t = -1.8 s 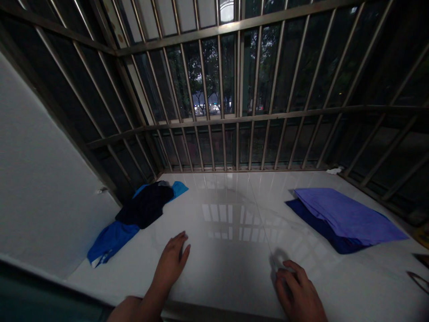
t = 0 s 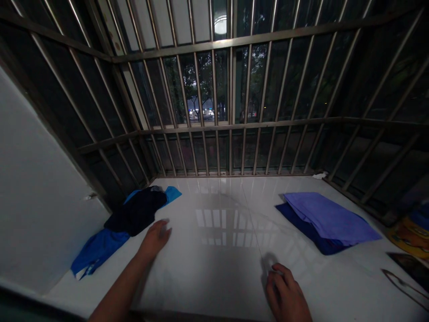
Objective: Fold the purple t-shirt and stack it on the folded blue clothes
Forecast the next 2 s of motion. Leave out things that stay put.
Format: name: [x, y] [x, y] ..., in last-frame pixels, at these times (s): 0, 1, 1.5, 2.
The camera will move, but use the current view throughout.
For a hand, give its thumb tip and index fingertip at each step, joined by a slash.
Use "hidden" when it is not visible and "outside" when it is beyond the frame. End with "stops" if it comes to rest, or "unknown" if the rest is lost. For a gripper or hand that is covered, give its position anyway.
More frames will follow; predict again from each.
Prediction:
dark t-shirt with patterned sleeves: [136, 210] [211, 259] [217, 277] [224, 317]
left hand: [168, 230]/[167, 224] outside unknown
right hand: [267, 281]/[267, 276] [266, 281]/[262, 272] [263, 294]/[253, 285] outside

